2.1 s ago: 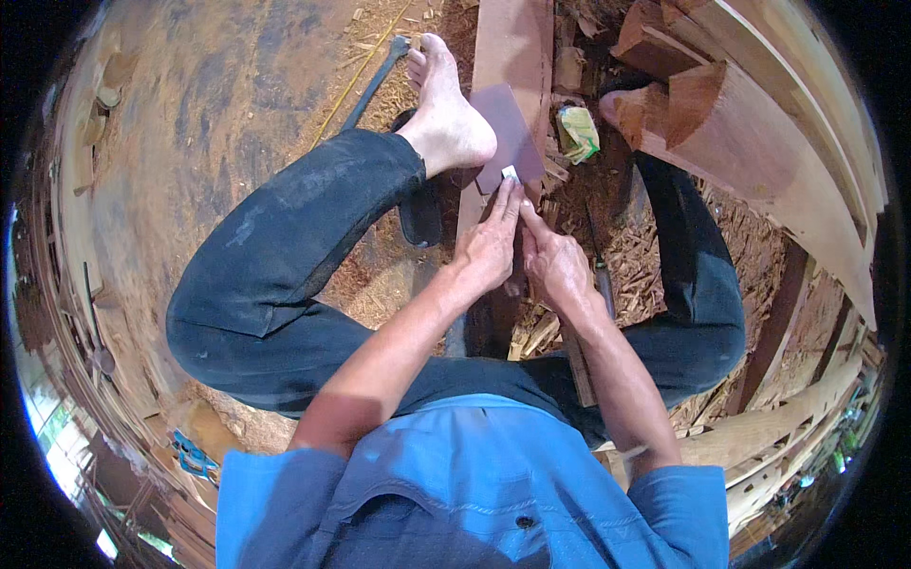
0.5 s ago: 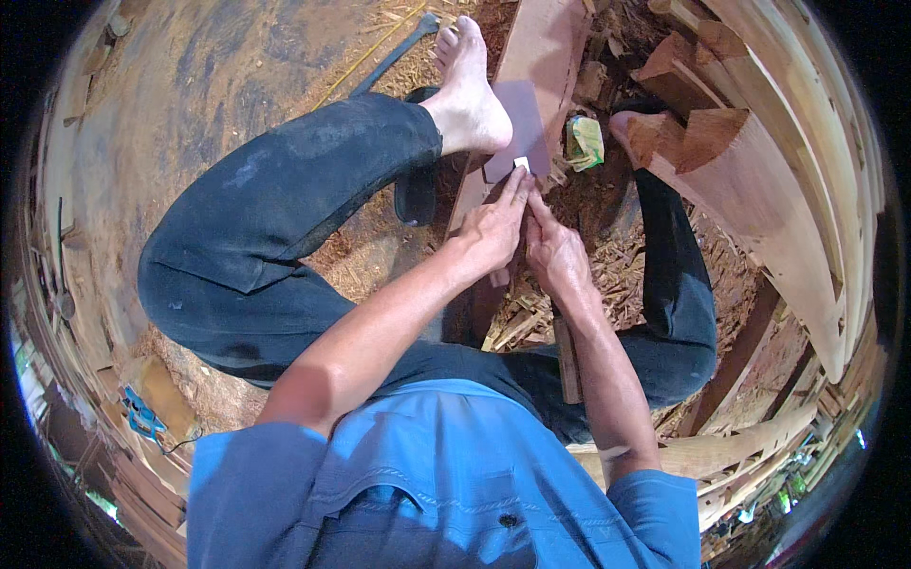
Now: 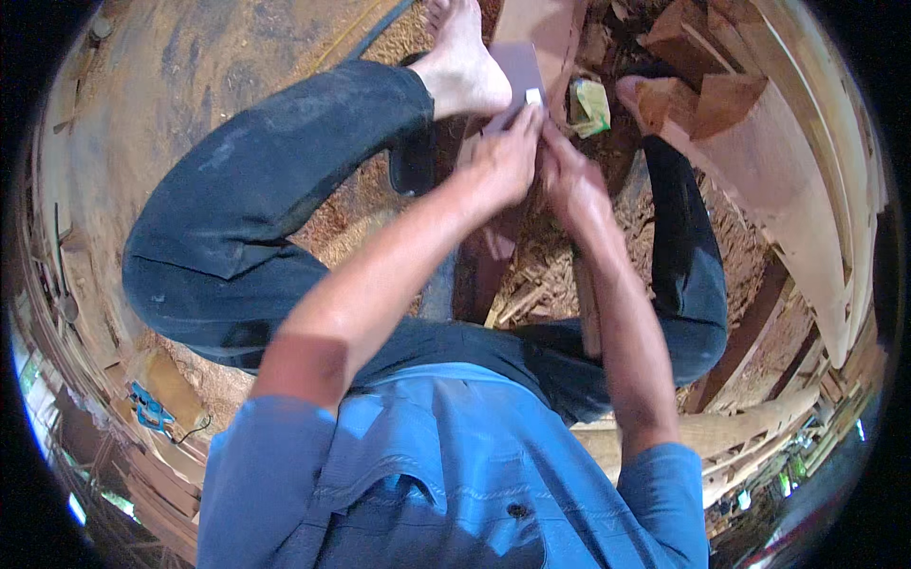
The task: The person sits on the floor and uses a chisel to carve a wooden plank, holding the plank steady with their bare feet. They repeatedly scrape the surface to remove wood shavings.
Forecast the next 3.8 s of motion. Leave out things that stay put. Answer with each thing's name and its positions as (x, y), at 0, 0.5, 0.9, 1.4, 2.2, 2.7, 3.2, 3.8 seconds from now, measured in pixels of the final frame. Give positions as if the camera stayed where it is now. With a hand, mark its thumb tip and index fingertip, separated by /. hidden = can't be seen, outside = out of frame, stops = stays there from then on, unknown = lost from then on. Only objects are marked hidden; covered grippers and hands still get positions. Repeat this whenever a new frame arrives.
wide chisel with long wooden handle: (572, 213) (575, 201) (574, 196) (570, 228) (570, 218) (562, 239) (570, 219) (577, 208)
right hand: (548, 151)/(544, 127) (551, 144)/(546, 121) (554, 137)/(548, 108) (547, 165)/(543, 144) (545, 154)/(540, 132) (544, 169)/(537, 144) (545, 154)/(542, 127) (547, 150)/(544, 126)

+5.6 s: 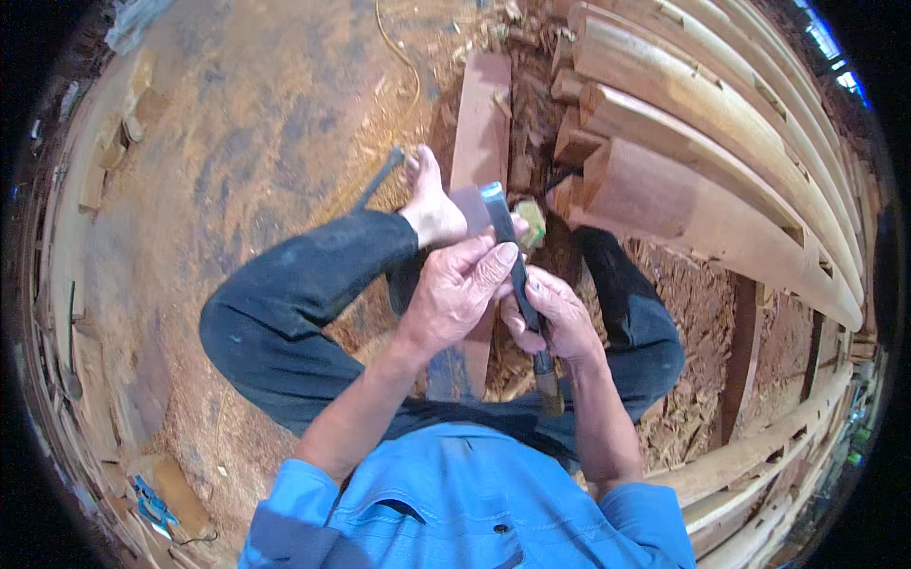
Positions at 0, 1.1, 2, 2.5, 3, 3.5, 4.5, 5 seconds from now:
wide chisel with long wooden handle: (528, 310) (518, 280) (519, 289) (517, 299) (521, 284) (515, 288) (521, 273) (523, 282)
left hand: (504, 258)/(508, 234) (512, 238)/(526, 221) (508, 246)/(513, 207) (494, 227)/(508, 227) (452, 235)/(457, 236) (474, 273)/(482, 241) (477, 257)/(484, 218) (480, 270)/(483, 233)
right hand: (532, 279)/(498, 290) (526, 273)/(490, 282) (525, 280)/(492, 288) (522, 287)/(494, 296) (513, 266)/(505, 274) (506, 272)/(510, 265) (504, 268)/(504, 254) (521, 282)/(512, 259)

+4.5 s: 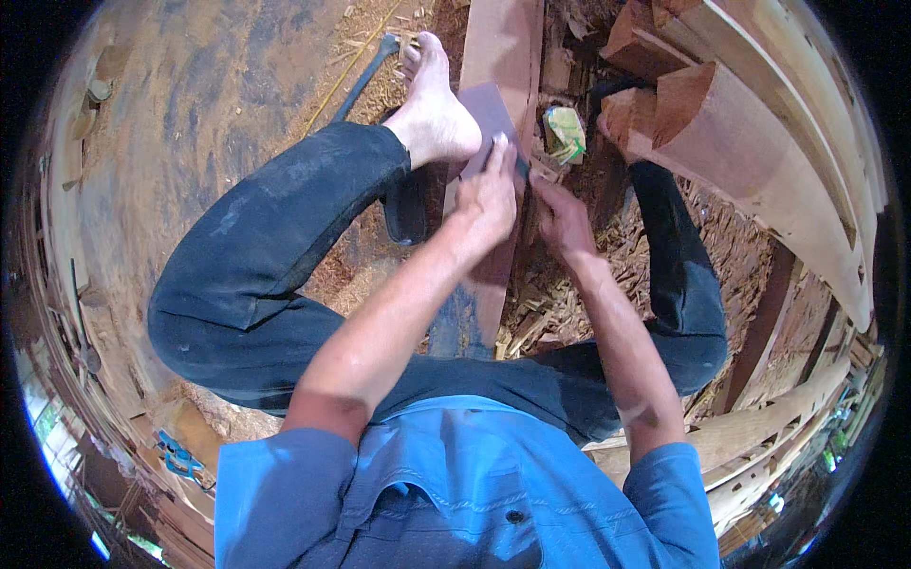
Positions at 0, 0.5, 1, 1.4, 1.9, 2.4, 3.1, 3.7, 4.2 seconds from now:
wide chisel with long wooden handle: (549, 211) (551, 219) (551, 220) (563, 206) (573, 210) (572, 214) (571, 226) (583, 204) (578, 273)
left hand: (494, 185)/(504, 136) (497, 201)/(502, 152) (502, 210)/(505, 164) (506, 214)/(516, 156) (495, 194)/(503, 137) (497, 187)/(504, 134) (496, 196)/(509, 142) (494, 174)/(508, 121) (501, 241)/(516, 178)
right hand: (528, 202)/(528, 180) (547, 217)/(538, 186) (543, 211)/(539, 192) (545, 187)/(537, 168) (546, 174)/(538, 158) (530, 171)/(522, 162) (525, 171)/(517, 161) (528, 147)/(523, 143) (537, 223)/(530, 201)

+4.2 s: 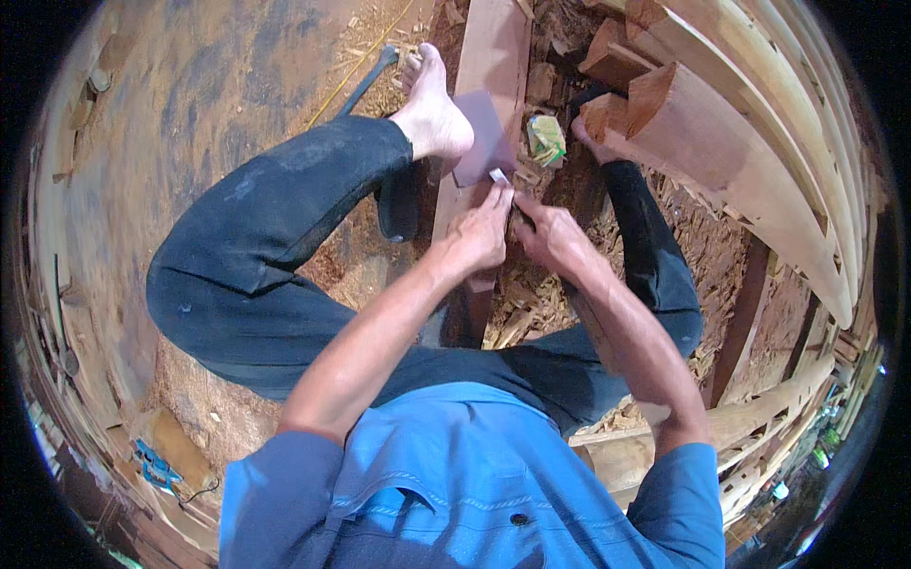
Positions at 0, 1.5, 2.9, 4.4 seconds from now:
wide chisel with long wooden handle: (564, 263) (545, 230) (564, 247) (553, 309)
left hand: (490, 235)/(505, 177) (489, 212)/(498, 168) (526, 169)/(502, 146) (460, 157)/(551, 240)
right hand: (525, 215)/(518, 197) (527, 201)/(523, 218) (542, 244)/(553, 215) (542, 276)/(516, 295)

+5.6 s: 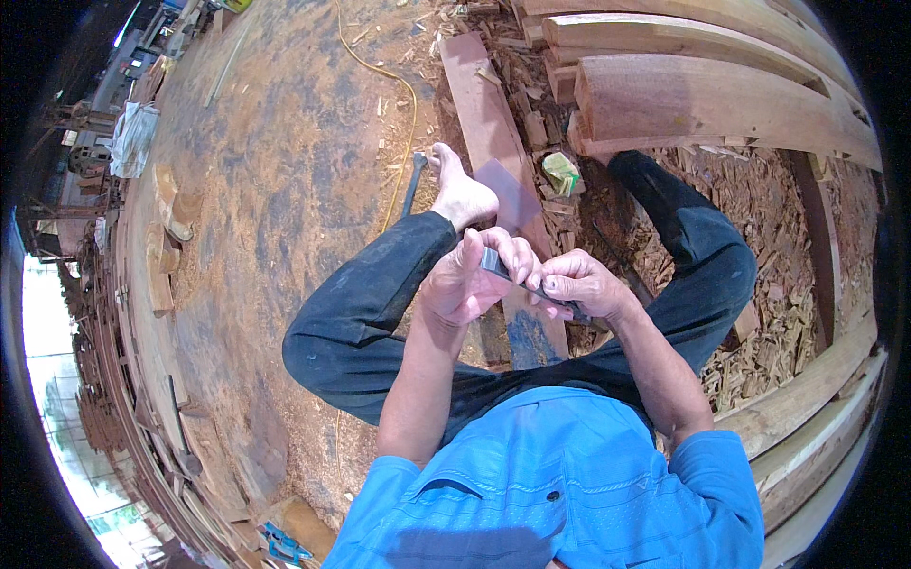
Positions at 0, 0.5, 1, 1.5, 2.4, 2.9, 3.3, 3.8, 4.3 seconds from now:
wide chisel with long wooden handle: (548, 292) (552, 274) (556, 274) (576, 264) hidden hidden hidden hidden hidden
narrow chisel with dark round handle: hidden (631, 275) (631, 275) (631, 275) (616, 256) (512, 216) (485, 231) (549, 247) (544, 226)
left hand: (453, 226)/(511, 267) (524, 242)/(521, 218) (533, 227)/(533, 211) (513, 187)/(521, 195) (544, 217)/(546, 221) (494, 184)/(494, 160) (466, 187)/(463, 165) (520, 212)/(517, 208) (526, 205)/(517, 196)
right hand: (547, 281)/(533, 298) (556, 264)/(540, 280) (560, 258)/(545, 270) (566, 248)/(562, 249) (606, 248)/(611, 242) (514, 228)/(510, 213) (492, 235)/(483, 219) (543, 246)/(540, 228) (542, 221)/(539, 209)

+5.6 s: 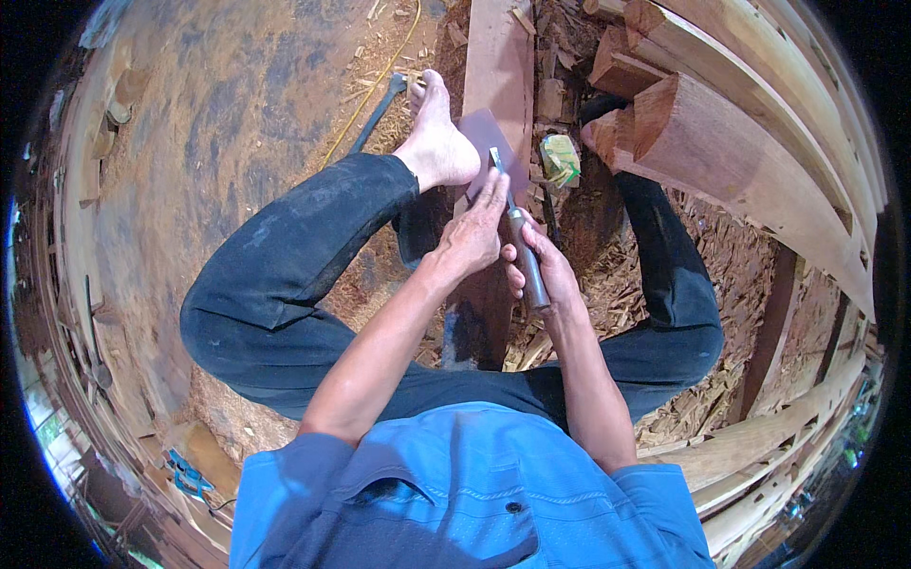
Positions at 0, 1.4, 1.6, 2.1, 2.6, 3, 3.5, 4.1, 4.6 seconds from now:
narrow chisel with dark round handle: (518, 228) (515, 214) (520, 253) (518, 197) (520, 201) (528, 222) (523, 218) (524, 255) (517, 232)
left hand: (500, 235)/(497, 176) (504, 233)/(517, 180) (506, 260)/(522, 206) (503, 211)/(515, 156) (499, 210)/(517, 160) (509, 233)/(524, 181) (507, 232)/(522, 179) (510, 266)/(529, 216) (505, 247)/(518, 192)
right hand: (530, 227)/(518, 211) (527, 216)/(512, 209) (531, 248)/(517, 231) (529, 192)/(511, 198) (533, 196)/(515, 192) (541, 216)/(522, 212) (535, 214)/(515, 216) (541, 250)/(519, 245) (526, 233)/(508, 242)

